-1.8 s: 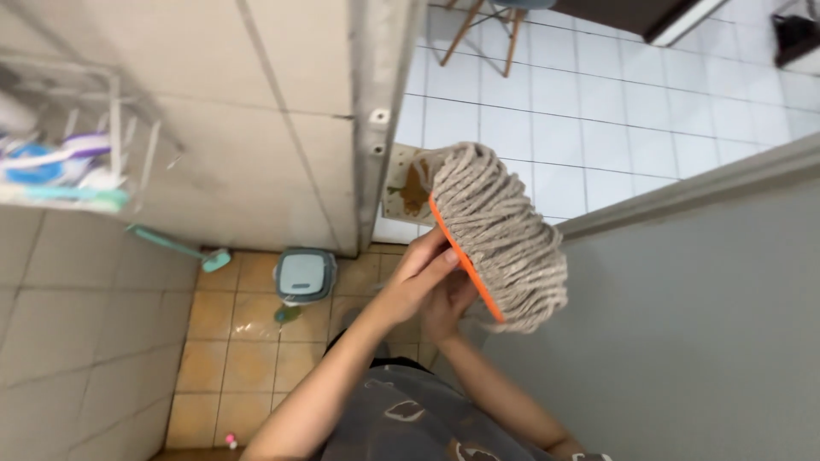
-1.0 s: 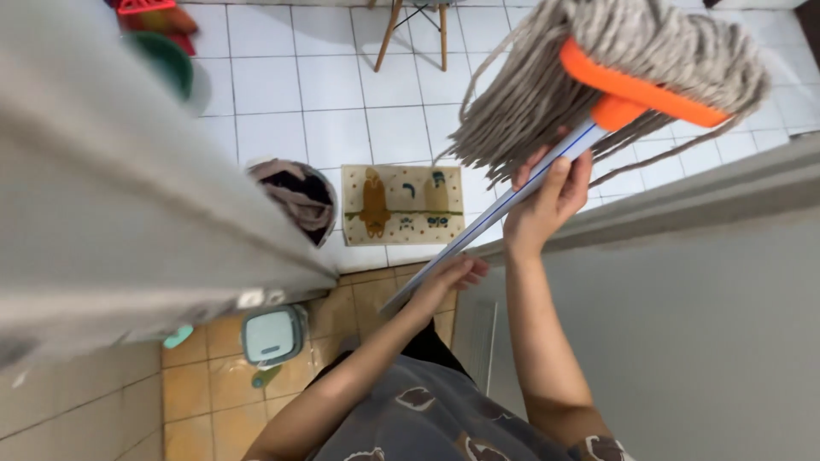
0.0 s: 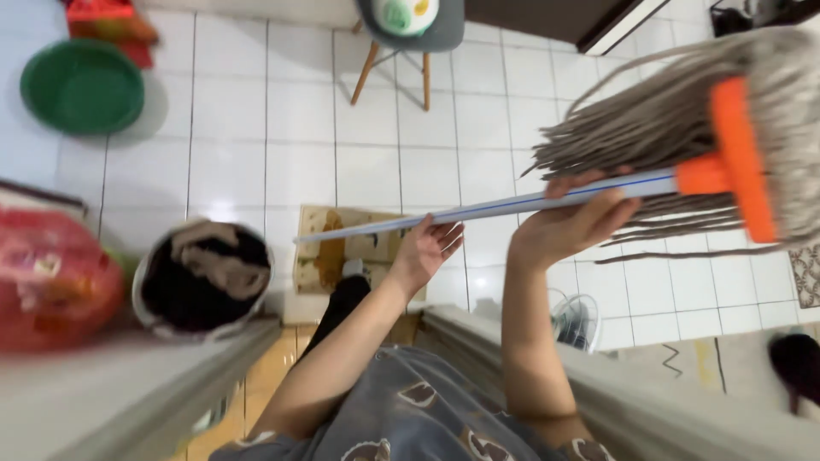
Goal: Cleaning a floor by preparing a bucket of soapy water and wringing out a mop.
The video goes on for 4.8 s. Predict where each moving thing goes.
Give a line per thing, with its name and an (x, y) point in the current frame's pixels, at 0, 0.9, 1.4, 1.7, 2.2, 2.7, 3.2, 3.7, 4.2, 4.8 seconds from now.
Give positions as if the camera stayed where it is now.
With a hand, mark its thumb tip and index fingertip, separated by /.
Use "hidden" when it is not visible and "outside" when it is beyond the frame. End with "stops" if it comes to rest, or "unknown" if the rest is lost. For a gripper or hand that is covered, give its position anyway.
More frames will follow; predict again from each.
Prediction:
string mop with orange clamp and pale blue handle: (694, 177) (564, 78) (445, 90) (378, 53) outside outside outside outside outside outside
left hand: (429, 215)/(447, 218) (345, 69)/(369, 76) outside/(349, 25) outside outside outside outside outside outside outside
right hand: (620, 195)/(625, 176) (525, 66)/(518, 63) (443, 114)/(427, 113) (384, 78)/(381, 91) outside outside outside outside outside outside

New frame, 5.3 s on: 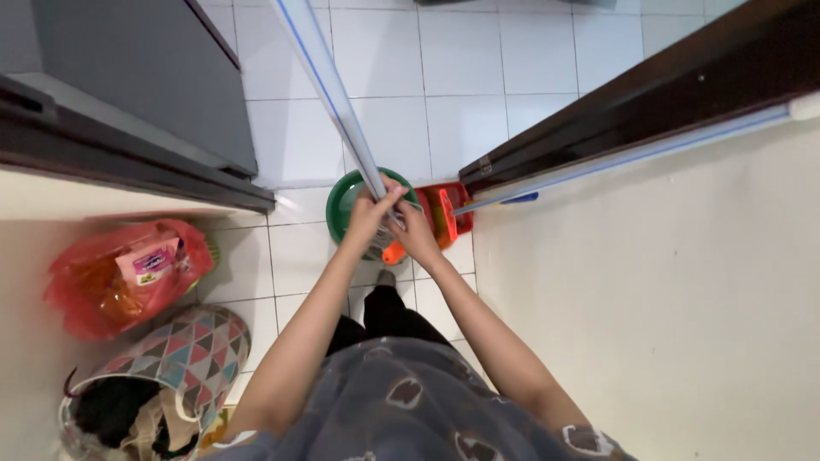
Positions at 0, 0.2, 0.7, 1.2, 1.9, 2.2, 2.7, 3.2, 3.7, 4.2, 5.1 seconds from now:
string mop with orange clamp and pale blue handle: (395, 238) (395, 233) (380, 213) (376, 227) (372, 229) (377, 235) (373, 231) (372, 223) (373, 204) (370, 203) (389, 218)
left hand: (400, 190)/(398, 194) (400, 175)/(403, 172) (396, 195)/(396, 186) (384, 195)/(384, 187) (377, 209)/(380, 194) (374, 219)/(377, 211) (371, 242)/(370, 219) (372, 234)/(359, 212) (366, 217)/(359, 199) (361, 223)/(357, 213) (379, 236)/(380, 214)
right hand: (386, 219)/(388, 198) (394, 207)/(396, 192) (388, 208)/(388, 199) (378, 209)/(382, 199) (375, 215)/(376, 209) (378, 228)/(378, 218) (372, 231)/(373, 224) (373, 216)/(376, 209) (373, 203)/(380, 198) (382, 199)/(391, 198) (398, 210)/(406, 206)

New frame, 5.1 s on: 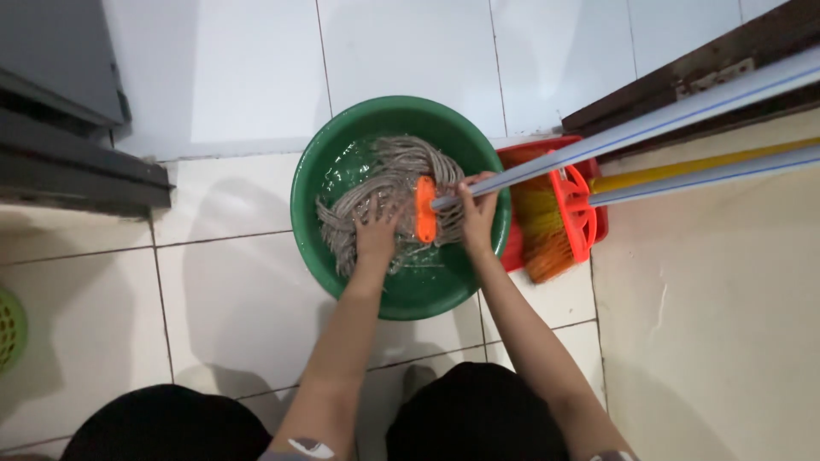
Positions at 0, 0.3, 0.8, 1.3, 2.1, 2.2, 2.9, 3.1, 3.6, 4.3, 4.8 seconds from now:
string mop with orange clamp and pale blue handle: (430, 206) (423, 201) (423, 201) (416, 185) (415, 194) (427, 206) (433, 223) (430, 224) (417, 241) (417, 239) (418, 229)
left hand: (402, 245)/(405, 200) (399, 244)/(397, 194) (408, 258)/(391, 188) (411, 228)/(391, 180) (372, 231)/(377, 185) (387, 232)/(389, 181) (404, 219)/(386, 183) (402, 228)/(381, 187) (466, 204)/(461, 155) (500, 232)/(500, 202) (490, 225)/(487, 188)
right hand: (462, 184)/(479, 176) (437, 181)/(449, 174) (425, 153)/(436, 175) (522, 97)/(515, 144) (475, 158)/(471, 186) (474, 174)/(472, 199) (476, 191)/(476, 213) (469, 189)/(469, 209) (435, 208)/(440, 214) (363, 224)/(364, 187) (359, 229)/(346, 184)

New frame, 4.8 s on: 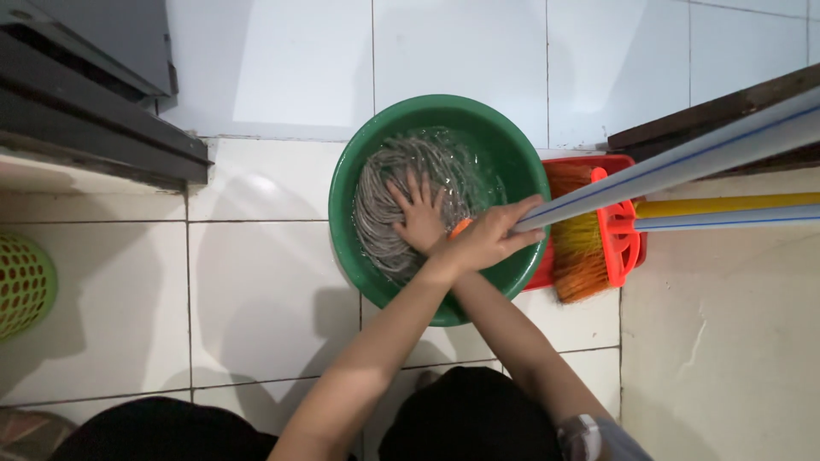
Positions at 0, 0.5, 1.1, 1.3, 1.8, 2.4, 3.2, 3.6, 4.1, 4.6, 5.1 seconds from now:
string mop with orange clamp and pale blue handle: (459, 230) (463, 225) (468, 243) (475, 222) (512, 183) (462, 180) (440, 234) (453, 219) (447, 220) (437, 223) (470, 191)
left hand: (539, 235)/(540, 197) (543, 226)/(544, 186) (463, 237)/(456, 192) (458, 266)/(452, 210) (477, 233)/(460, 161) (439, 215)/(428, 162) (441, 251)/(431, 203) (421, 218)/(409, 188) (421, 214)/(406, 180) (420, 217)/(405, 184) (416, 180)/(430, 153)
right hand: (393, 223)/(387, 176) (472, 241)/(478, 242) (501, 187)/(504, 207) (544, 169)/(544, 194) outside/(764, 180) (632, 116)/(607, 146) (492, 200)/(488, 223) (505, 190)/(503, 210) (507, 176)/(506, 201) (492, 185)/(490, 207) (696, 143)/(637, 213)

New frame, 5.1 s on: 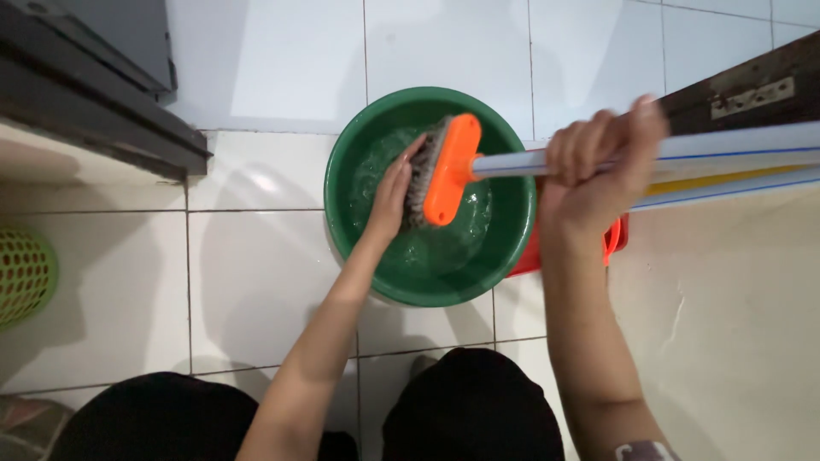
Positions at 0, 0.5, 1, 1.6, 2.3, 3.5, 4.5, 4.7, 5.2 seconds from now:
string mop with orange clamp and pale blue handle: (460, 168) (512, 139) (442, 181) (431, 207) (412, 214) (494, 179) (481, 182) (483, 183) (477, 167)
left hand: (408, 164)/(422, 140) (431, 149)/(458, 114) (419, 151)/(438, 134) (426, 210)/(425, 192) (404, 202)/(402, 182) (477, 188)/(478, 152) (467, 190)/(467, 152) (485, 206)/(484, 130) (476, 190)/(463, 137)
right hand: (654, 103)/(609, 174) outside/(777, 147) (575, 129)/(556, 151) (454, 170)/(457, 190) (439, 179)/(443, 200) (669, 382)/(623, 346) (416, 210)/(457, 175) (434, 209)/(445, 199) (412, 230)/(482, 195)

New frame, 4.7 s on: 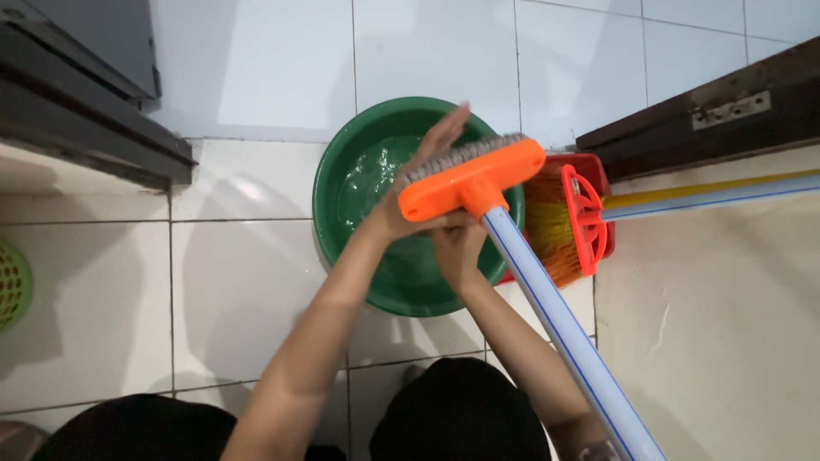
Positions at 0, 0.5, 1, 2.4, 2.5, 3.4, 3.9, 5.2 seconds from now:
string mop with orange clamp and pale blue handle: (477, 190) (471, 173) (490, 168) (545, 185) (544, 189) (534, 209) (530, 202) (530, 202)
left hand: (479, 213)/(479, 137) (469, 196)/(457, 143) (479, 178)/(463, 140) (490, 210)/(499, 126) (491, 234)/(491, 121) (470, 157)/(470, 131) (485, 163)/(466, 129) (470, 156)/(457, 92)
right hand: (427, 214)/(438, 205) (405, 235)/(476, 201) (416, 199)/(493, 192) (460, 175)/(465, 152) (463, 176)/(467, 153) (425, 218)/(455, 197) (393, 220)/(408, 195) (415, 202)/(429, 152)

